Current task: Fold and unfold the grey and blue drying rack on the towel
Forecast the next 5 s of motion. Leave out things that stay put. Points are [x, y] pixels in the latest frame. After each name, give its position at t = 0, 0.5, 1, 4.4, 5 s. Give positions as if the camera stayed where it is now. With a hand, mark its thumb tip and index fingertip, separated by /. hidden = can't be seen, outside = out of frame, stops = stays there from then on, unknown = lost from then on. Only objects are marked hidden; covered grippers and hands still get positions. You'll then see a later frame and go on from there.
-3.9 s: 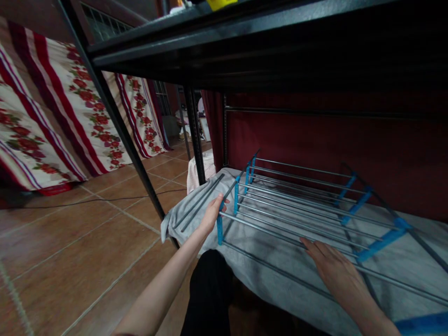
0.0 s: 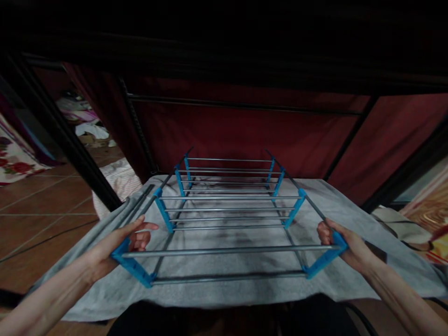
grey metal rod: hidden hidden hidden [219, 324] [235, 286]
left hand: [148, 219]/[155, 227] [148, 218]/[156, 225] [146, 210]/[152, 213] unknown
right hand: [326, 221]/[324, 233] [323, 222]/[319, 227] [315, 209]/[313, 207] [274, 315]/[268, 295] [286, 269]/[277, 267]

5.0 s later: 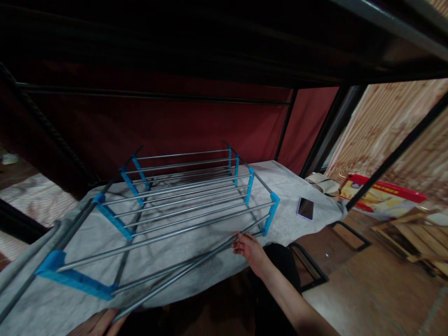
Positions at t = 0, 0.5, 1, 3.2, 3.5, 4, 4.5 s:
grey and blue drying rack: [189, 200] [189, 200] [189, 200] [168, 205] [164, 204] [166, 204] [174, 203]
grey metal rod: [199, 262] [197, 256] [197, 252] [165, 252] stops
right hand: [239, 234]/[235, 236] [213, 256]/[206, 258] [197, 256]/[174, 257] [85, 292]/[79, 288] [88, 294]/[73, 291] [94, 293]/[81, 290] [85, 295]/[73, 294]

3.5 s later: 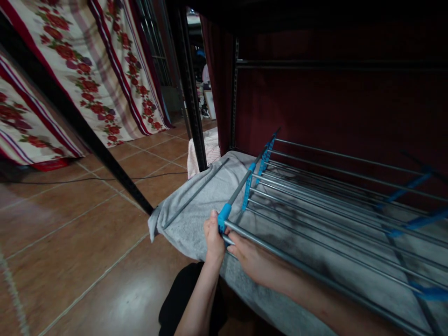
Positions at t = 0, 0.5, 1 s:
grey metal rod: [301, 277] [300, 279] [307, 286]
left hand: [214, 212]/[225, 231] [214, 216]/[226, 232] [231, 252]/[232, 237]

